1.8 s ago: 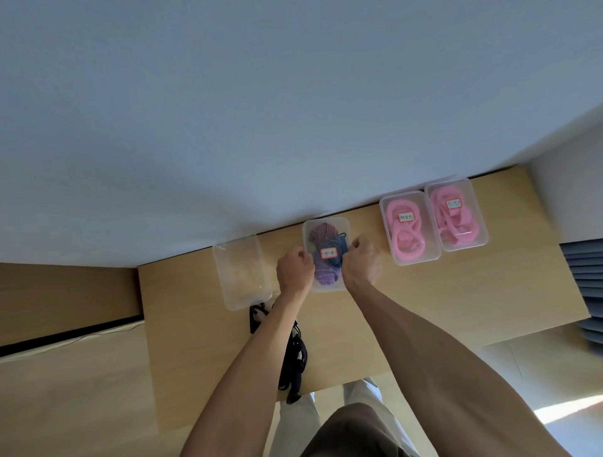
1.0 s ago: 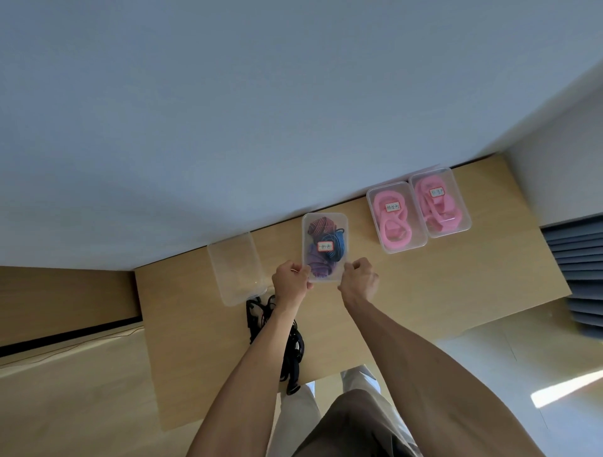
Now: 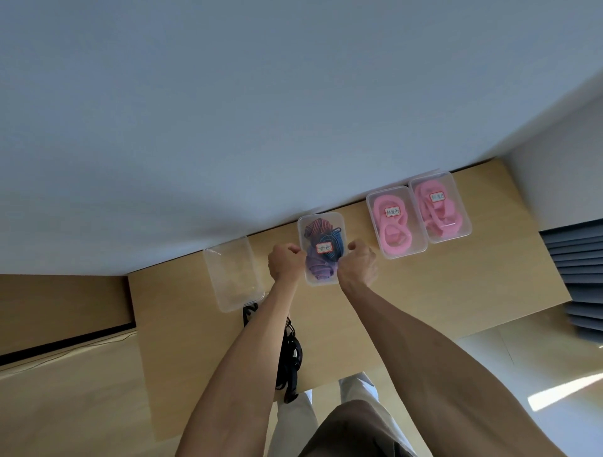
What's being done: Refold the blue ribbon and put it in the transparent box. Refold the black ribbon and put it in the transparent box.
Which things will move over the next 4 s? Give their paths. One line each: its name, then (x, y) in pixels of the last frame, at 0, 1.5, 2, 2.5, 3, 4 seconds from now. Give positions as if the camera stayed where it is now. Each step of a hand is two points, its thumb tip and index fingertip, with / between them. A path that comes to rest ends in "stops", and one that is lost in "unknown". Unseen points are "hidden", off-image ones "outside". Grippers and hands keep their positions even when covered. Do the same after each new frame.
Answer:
clear lidded box of blue and purple ribbons: (323, 248) (327, 242) (343, 232) (348, 227) (357, 228) (363, 229)
left hand: (300, 255)/(305, 255) (326, 258)/(320, 256) (324, 241)/(325, 238) (387, 255)/(366, 218) (400, 250)/(381, 223) (219, 295)/(216, 287)
right hand: (352, 262)/(348, 250) (342, 260)/(344, 247) (352, 254)/(355, 233) (411, 250)/(413, 225) (425, 249)/(424, 225) (273, 290)/(275, 282)

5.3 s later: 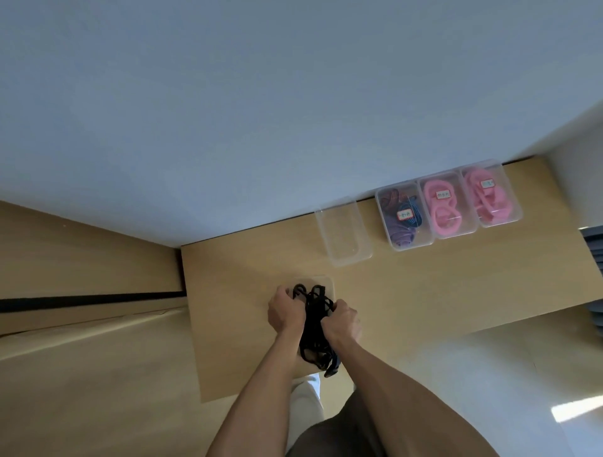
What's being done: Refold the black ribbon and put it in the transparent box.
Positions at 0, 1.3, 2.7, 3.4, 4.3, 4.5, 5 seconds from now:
black ribbon strap with hooks: (313, 316) (335, 250) (340, 175) (366, 174) (317, 197) (322, 207) (320, 156)
left hand: (291, 299)/(291, 294) (344, 203)/(337, 202) (343, 114)/(341, 97) (332, 198)/(357, 182) (284, 187)/(302, 180) (295, 198)/(313, 190) (299, 162)/(305, 149)
right hand: (332, 322)/(333, 315) (359, 210)/(350, 167) (316, 205)/(323, 197) (375, 166)/(362, 152) (353, 231)/(339, 216) (355, 218)/(336, 205) (321, 154)/(306, 175)

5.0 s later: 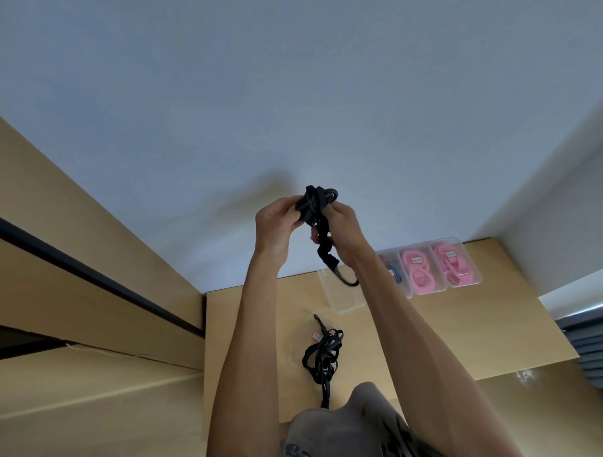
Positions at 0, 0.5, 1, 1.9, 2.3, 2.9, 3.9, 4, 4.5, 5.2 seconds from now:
black ribbon strap with hooks: (317, 209) (299, 226) (311, 237) (299, 221) (307, 227) (314, 242) (314, 233) (314, 231) (320, 239) (322, 255)
left hand: (305, 209)/(309, 203) (280, 224)/(290, 217) (302, 241)/(312, 234) (279, 233)/(285, 222) (291, 234)/(296, 224) (301, 229)/(304, 227) (300, 218)/(304, 224) (298, 217)/(305, 223) (310, 238)/(310, 237) (316, 255)/(307, 253)
right hand: (317, 206)/(308, 218) (319, 246)/(306, 231) (309, 210)/(309, 211) (307, 244)/(305, 233) (311, 213)/(312, 220) (321, 219)/(326, 222) (307, 250)/(310, 232) (307, 246)/(310, 231) (322, 232)/(311, 239) (326, 252)/(323, 259)

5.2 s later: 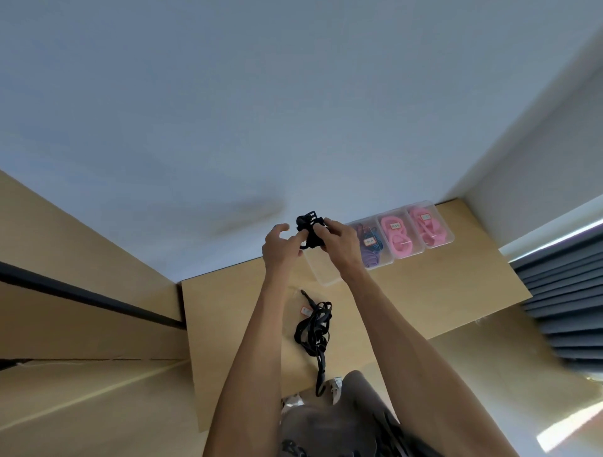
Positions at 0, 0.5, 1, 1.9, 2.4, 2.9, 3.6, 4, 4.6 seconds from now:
black ribbon strap with hooks: (312, 230) (326, 243) (321, 241) (322, 252) stops
black ribbon strap with hooks: (315, 331) (315, 331) (315, 331) (315, 331) (317, 334) (313, 334) (316, 291) (321, 289) (341, 259)
left hand: (306, 230)/(295, 229) (321, 251)/(313, 233) (313, 247)/(317, 246) (311, 259)/(314, 249) (302, 300)/(307, 307) (312, 301)/(314, 297) (327, 274)/(324, 282) (333, 290)/(331, 290) (325, 192)/(316, 182)
right hand: (318, 227)/(315, 234) (339, 236)/(336, 241) (336, 243)/(332, 239) (334, 252)/(330, 247) (324, 297)/(320, 293) (318, 296)/(315, 290) (319, 245)/(316, 248) (332, 239)/(332, 245) (322, 230)/(312, 230)

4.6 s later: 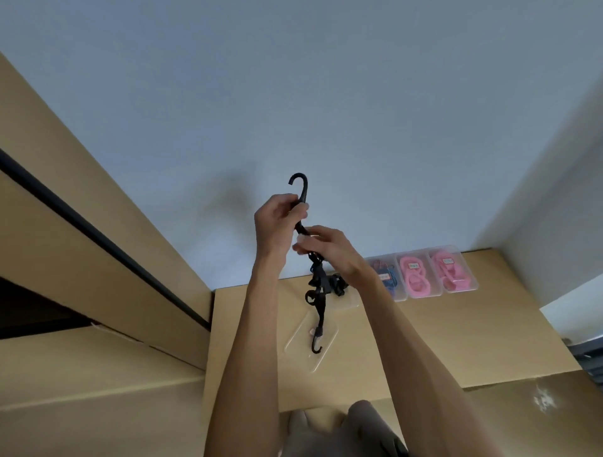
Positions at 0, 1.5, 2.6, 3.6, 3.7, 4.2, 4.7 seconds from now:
black ribbon strap with hooks: (316, 265) (290, 250) (293, 247) (289, 205) (290, 200) (305, 202) (294, 200)
left hand: (304, 210)/(299, 202) (273, 231)/(279, 219) (278, 237)/(287, 229) (279, 211)/(280, 197) (283, 206)/(281, 190) (292, 196)/(299, 203) (284, 206)/(282, 193)
right hand: (298, 237)/(295, 239) (293, 226)/(289, 233) (296, 226)/(308, 231) (304, 199)/(298, 206) (306, 197)/(301, 202) (321, 191)/(313, 192) (295, 228)/(293, 234)

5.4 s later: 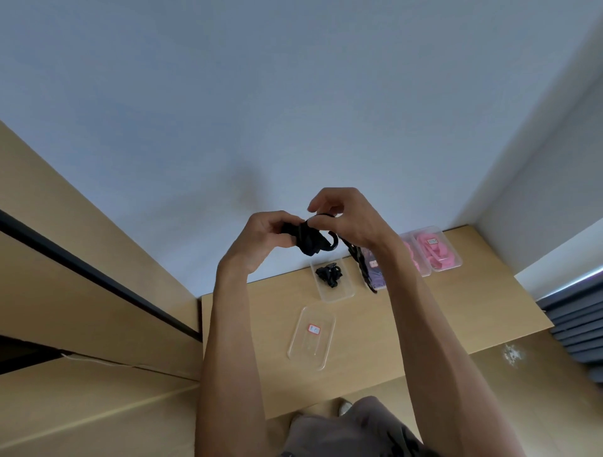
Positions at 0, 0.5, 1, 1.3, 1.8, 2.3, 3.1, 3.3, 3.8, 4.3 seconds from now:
black ribbon strap with hooks: (311, 237) (301, 196) (301, 225) (316, 244) (305, 197) (303, 203) (291, 204) (296, 204) (306, 201) (294, 189)
left hand: (294, 242)/(305, 224) (291, 209)/(295, 194) (285, 227)/(289, 212) (298, 251)/(309, 235) (299, 210)/(296, 194) (287, 215)/(290, 198) (273, 198)/(280, 205) (284, 208)/(285, 198) (291, 206)/(297, 195) (278, 196)/(278, 185)
right hand: (312, 219)/(313, 215) (304, 214)/(296, 210) (320, 246)/(309, 236) (322, 228)/(306, 220) (332, 197)/(304, 208) (301, 219)/(321, 214) (315, 214)/(301, 184) (318, 188)/(308, 178) (321, 202)/(309, 184) (298, 223)/(289, 220)

